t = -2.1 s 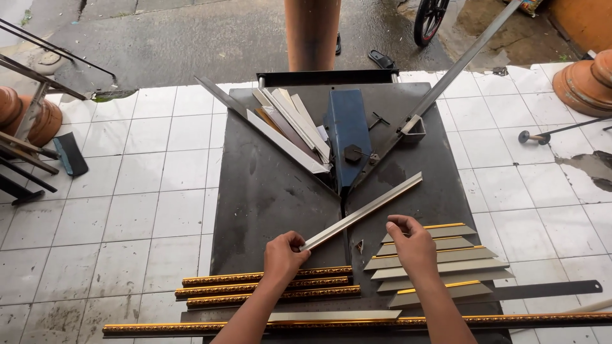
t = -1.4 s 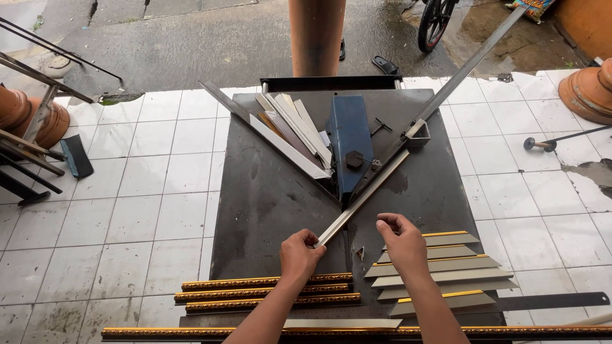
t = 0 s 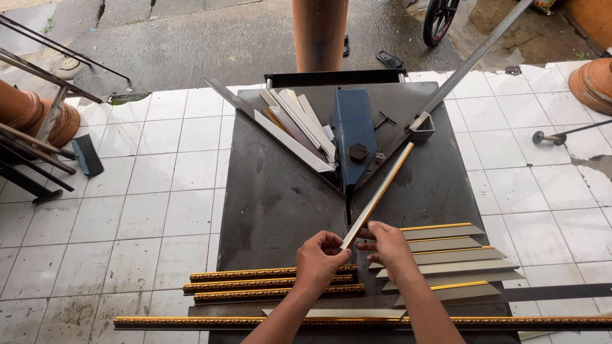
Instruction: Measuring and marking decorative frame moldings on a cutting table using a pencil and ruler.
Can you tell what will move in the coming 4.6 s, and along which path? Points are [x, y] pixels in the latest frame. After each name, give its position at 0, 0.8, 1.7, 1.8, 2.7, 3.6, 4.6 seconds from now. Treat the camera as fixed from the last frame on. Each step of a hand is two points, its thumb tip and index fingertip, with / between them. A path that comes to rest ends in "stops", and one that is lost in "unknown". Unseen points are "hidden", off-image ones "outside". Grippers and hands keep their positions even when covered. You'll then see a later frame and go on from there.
beige molding strip with gold edge: [378, 196] [390, 213] [320, 228] [321, 234] [310, 267] [315, 293] [324, 274]
mitered molding strip with black back: [335, 313] [335, 313] [335, 313] [335, 313] [335, 313] [341, 240] [333, 256]
left hand: [349, 251]/[343, 248] [371, 279]/[362, 271] [310, 229]/[310, 213] [301, 234]/[300, 217] [285, 269]/[283, 263] [287, 289]/[286, 274] [319, 272]/[309, 249]
right hand: [372, 223]/[360, 227] [368, 252]/[368, 246] [396, 277]/[379, 259] [404, 275]/[385, 258] [438, 294]/[433, 279] [395, 260]/[387, 250] [395, 285]/[386, 264]

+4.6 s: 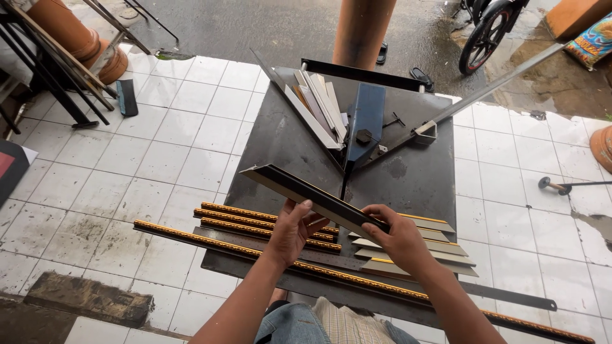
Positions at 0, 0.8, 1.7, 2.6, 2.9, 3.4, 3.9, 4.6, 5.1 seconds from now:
beige molding strip with gold edge: [314, 206] [319, 200] [325, 206] [327, 206] [300, 184] [300, 182] [302, 183] [298, 188] [320, 199]
mitered molding strip with black back: [323, 200] [329, 193] [335, 198] [334, 196] [316, 179] [318, 177] [318, 177] [312, 181] [328, 189]
left hand: [310, 204]/[307, 190] [291, 185]/[297, 178] [298, 182]/[305, 189] [305, 182]/[313, 183] [322, 189]/[331, 184] [327, 189]/[334, 186] [334, 191]/[338, 190] [315, 187]/[326, 181] [300, 180]/[303, 171]
right hand: [364, 223]/[362, 209] [374, 222]/[371, 217] [374, 222]/[374, 223] [343, 212]/[341, 204] [303, 181]/[290, 163] [299, 181]/[295, 169] [308, 182]/[299, 173] [308, 184]/[306, 170] [347, 198]/[345, 192]

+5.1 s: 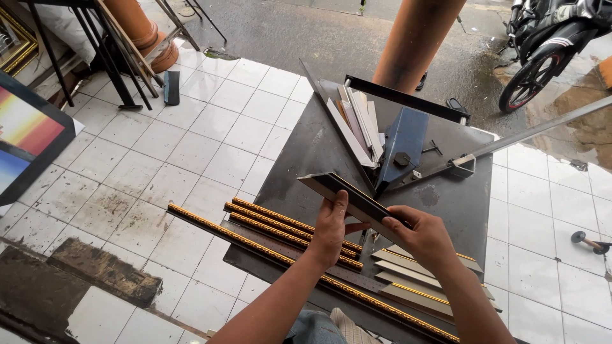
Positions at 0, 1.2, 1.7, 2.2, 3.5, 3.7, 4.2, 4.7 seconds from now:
beige molding strip with gold edge: [359, 214] [359, 213] [358, 212] [358, 212] [354, 206] [350, 206] [339, 199] [333, 190]
mitered molding strip with black back: [366, 205] [367, 204] [366, 204] [366, 204] [360, 198] [355, 197] [345, 191] [335, 181]
left hand: [343, 192]/[345, 184] [345, 193]/[348, 185] [343, 192]/[346, 185] [343, 191]/[345, 185] [343, 189]/[337, 179] [367, 204]/[353, 189] [363, 200]/[357, 198] [372, 201]/[363, 192]

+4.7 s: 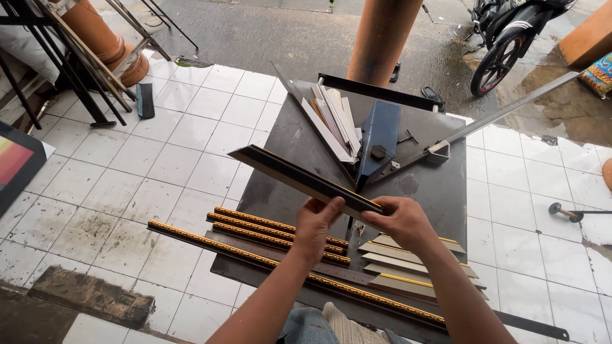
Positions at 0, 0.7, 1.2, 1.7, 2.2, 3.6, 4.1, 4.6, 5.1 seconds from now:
beige molding strip with gold edge: [308, 190] [301, 197] [300, 202] [303, 211] [304, 218] [311, 221] [310, 221] [307, 219] [305, 217]
mitered molding strip with black back: [310, 181] [296, 183] [296, 189] [304, 200] [305, 206] [311, 209] [312, 210] [308, 206] [305, 206]
long ornate gold molding: [342, 288] [342, 288] [342, 288] [342, 288] [349, 292] [351, 292] [353, 295] [358, 288] [359, 287]
black pencil: hidden hidden hidden hidden hidden hidden [374, 295] [381, 285] [388, 275]
left hand: [347, 197]/[338, 189] [338, 208]/[333, 196] [337, 214]/[332, 202] [343, 229]/[336, 218] [342, 236]/[336, 227] [347, 241]/[346, 243] [347, 242]/[346, 244] [345, 239]/[339, 230] [342, 233]/[338, 224]
right hand: [361, 217]/[363, 212] [407, 201]/[396, 209] [409, 257]/[411, 255] [415, 294]/[414, 280] [387, 315]/[390, 296] [383, 310]/[385, 298] [387, 310]/[385, 306] [389, 297]/[383, 288] [389, 283]/[388, 277]

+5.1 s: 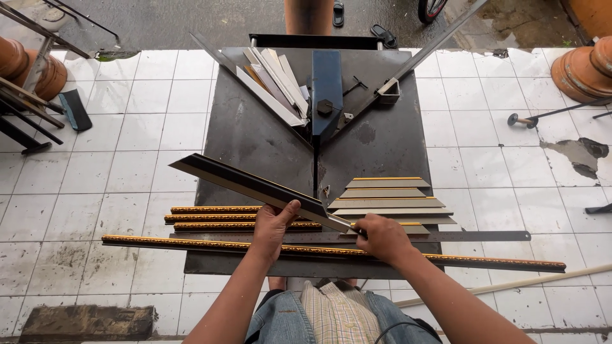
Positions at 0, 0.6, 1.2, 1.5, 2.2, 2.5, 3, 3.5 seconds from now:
beige molding strip with gold edge: [258, 197] [255, 177] stops
mitered molding strip with black back: [255, 185] [250, 165] stops
black pencil: [358, 229] [365, 173] [357, 175] stops
left hand: [299, 203]/[295, 194] [299, 187]/[294, 174] [296, 182]/[291, 173] [297, 184]/[292, 174] [299, 183]/[294, 175] [300, 183]/[294, 175] [300, 184]/[294, 176] [298, 185]/[293, 185]
right hand: [360, 237]/[358, 231] [345, 175]/[342, 176] [339, 182]/[342, 186] [339, 182]/[343, 186] [339, 182]/[341, 185] [338, 181]/[341, 186] stops

